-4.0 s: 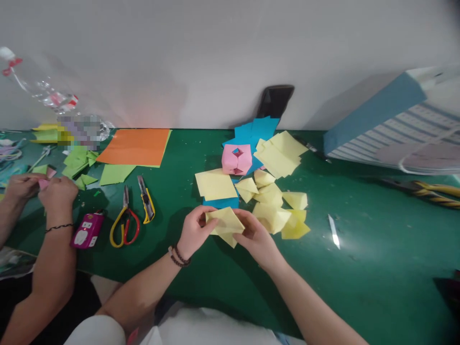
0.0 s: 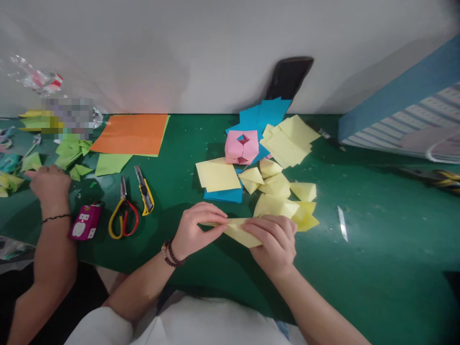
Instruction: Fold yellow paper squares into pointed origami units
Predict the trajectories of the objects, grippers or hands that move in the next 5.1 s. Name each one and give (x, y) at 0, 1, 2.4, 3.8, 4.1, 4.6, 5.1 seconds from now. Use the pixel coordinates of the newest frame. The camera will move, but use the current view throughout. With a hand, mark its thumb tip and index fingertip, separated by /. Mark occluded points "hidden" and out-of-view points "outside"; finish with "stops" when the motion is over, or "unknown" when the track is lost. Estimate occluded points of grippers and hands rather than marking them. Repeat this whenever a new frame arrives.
yellow folded origami unit: (238, 230) (230, 224) (231, 224) (235, 222) (235, 222) (239, 219) (228, 212)
left hand: (227, 224)/(230, 225) (220, 217)/(220, 199) (224, 228)/(223, 192) (225, 221)/(233, 199) (223, 219)/(230, 197) (229, 224)/(232, 199) (215, 212)/(217, 189)
right hand: (249, 223)/(243, 226) (252, 220)/(235, 213) (243, 223)/(229, 217) (241, 215)/(239, 213) (239, 215)/(238, 208) (240, 221)/(241, 197) (245, 211)/(240, 200)

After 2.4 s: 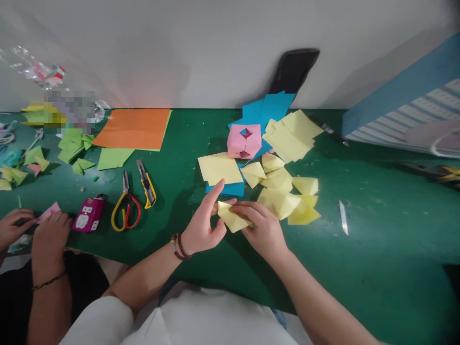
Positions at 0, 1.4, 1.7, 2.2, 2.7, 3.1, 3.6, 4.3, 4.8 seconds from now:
yellow folded origami unit: (233, 217) (236, 215) (237, 214) (241, 211) (229, 204) (234, 211) stops
left hand: (226, 220)/(225, 184) (227, 213)/(235, 192) (225, 211)/(232, 190) (230, 216)/(234, 191) (216, 205)/(219, 182) (223, 212)/(230, 190) (230, 208)/(224, 190) (229, 203)/(226, 203) (229, 209)/(227, 204)
right hand: (244, 216)/(231, 210) (242, 208)/(240, 206) (241, 208)/(240, 201) (242, 214)/(242, 190) (246, 204)/(241, 194) (240, 211)/(238, 198) (236, 207)/(243, 215) (238, 211)/(238, 207) (240, 209)/(238, 205)

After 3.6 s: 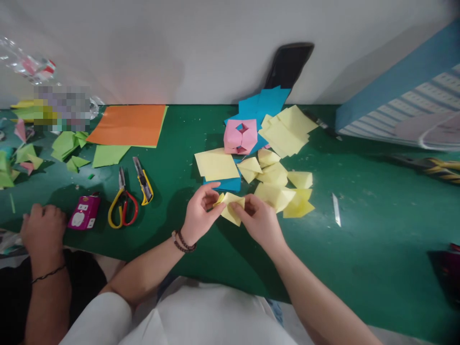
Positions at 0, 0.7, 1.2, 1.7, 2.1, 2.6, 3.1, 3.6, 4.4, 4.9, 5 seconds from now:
yellow folded origami unit: (231, 207) (228, 207) (228, 209) (231, 212) (232, 214) (229, 215) (230, 215) (231, 214) (234, 215) (231, 217) (229, 217)
left hand: (226, 203)/(220, 185) (225, 198)/(222, 198) (225, 204)/(224, 199) (225, 206)/(228, 200) (226, 208)/(229, 201) (224, 207)/(226, 202) (227, 206)/(223, 205) (226, 208)/(230, 199) (229, 209)/(228, 207) stops
right hand: (233, 202)/(239, 210) (234, 205)/(235, 201) (237, 203)/(235, 200) (234, 204)/(235, 202) (234, 203)/(235, 207) (238, 209)/(230, 207) (233, 209)/(229, 205) (234, 206)/(234, 205) (235, 207)/(232, 209) stops

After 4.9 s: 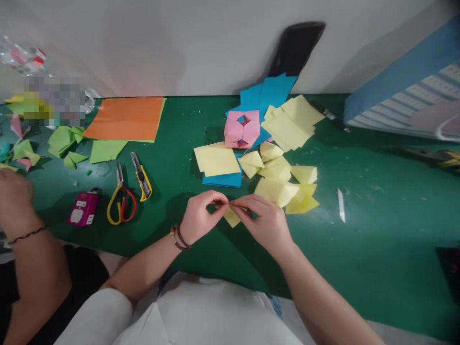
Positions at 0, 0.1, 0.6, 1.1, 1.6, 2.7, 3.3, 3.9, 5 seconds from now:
yellow folded origami unit: (231, 214) (229, 214) (228, 212) (229, 208) (230, 207) (234, 205) (239, 212) (228, 204) (224, 204)
left hand: (225, 204)/(229, 204) (224, 203)/(228, 207) (227, 204)/(229, 203) (229, 204)/(229, 206) (227, 205)/(231, 207) (226, 213)/(228, 217) (234, 223)/(236, 225) (236, 215)/(232, 191) (221, 201)/(225, 199)
right hand: (234, 204)/(230, 206) (234, 205)/(229, 204) (234, 205)/(231, 206) (237, 204)/(233, 204) (236, 206)/(231, 206) (249, 205)/(246, 210) (243, 206)/(238, 205) (240, 203)/(239, 204) (229, 206)/(232, 206)

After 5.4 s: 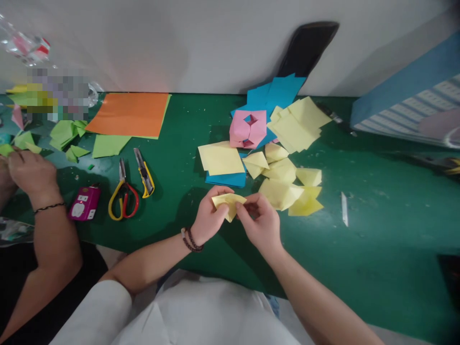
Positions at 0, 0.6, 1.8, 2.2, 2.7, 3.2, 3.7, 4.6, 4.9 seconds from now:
yellow folded origami unit: (229, 203) (228, 205) (238, 207) (236, 200) (231, 206) (230, 208) (230, 208) (235, 204) (233, 199)
left hand: (227, 206)/(232, 195) (229, 203)/(233, 200) (234, 205)/(231, 183) (238, 211)/(232, 185) (238, 213)/(235, 195) (234, 215)/(237, 196) (233, 215)/(237, 195) (230, 202)/(232, 190) (231, 200)/(228, 186)
right hand: (237, 203)/(242, 207) (238, 204)/(239, 207) (253, 209)/(246, 213) (242, 209)/(248, 186) (236, 213)/(239, 183) (237, 211)/(237, 186) (235, 212)/(237, 188) (245, 204)/(245, 188) (238, 210)/(243, 193)

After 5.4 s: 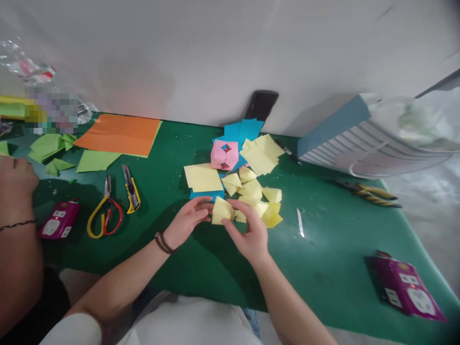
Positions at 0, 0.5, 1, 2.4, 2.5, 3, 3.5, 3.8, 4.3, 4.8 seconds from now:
yellow folded origami unit: (223, 211) (270, 212) (252, 209) stops
yellow paper square: (203, 177) (203, 177) (203, 177) (198, 226) (199, 226) (208, 225) (218, 230) stops
left hand: (209, 209)/(211, 200) (200, 199)/(205, 197) (188, 191)/(185, 185) (186, 232)/(191, 232) (186, 229)/(190, 229) (196, 247)/(192, 225) (213, 267)/(217, 251) (214, 268)/(217, 246) stops
right hand: (228, 217)/(231, 203) (262, 202)/(269, 196) (230, 231)/(224, 230) (213, 235)/(204, 236) (214, 234)/(205, 236) (218, 231)/(208, 220) (227, 232)/(222, 217) (225, 231)/(219, 222) stops

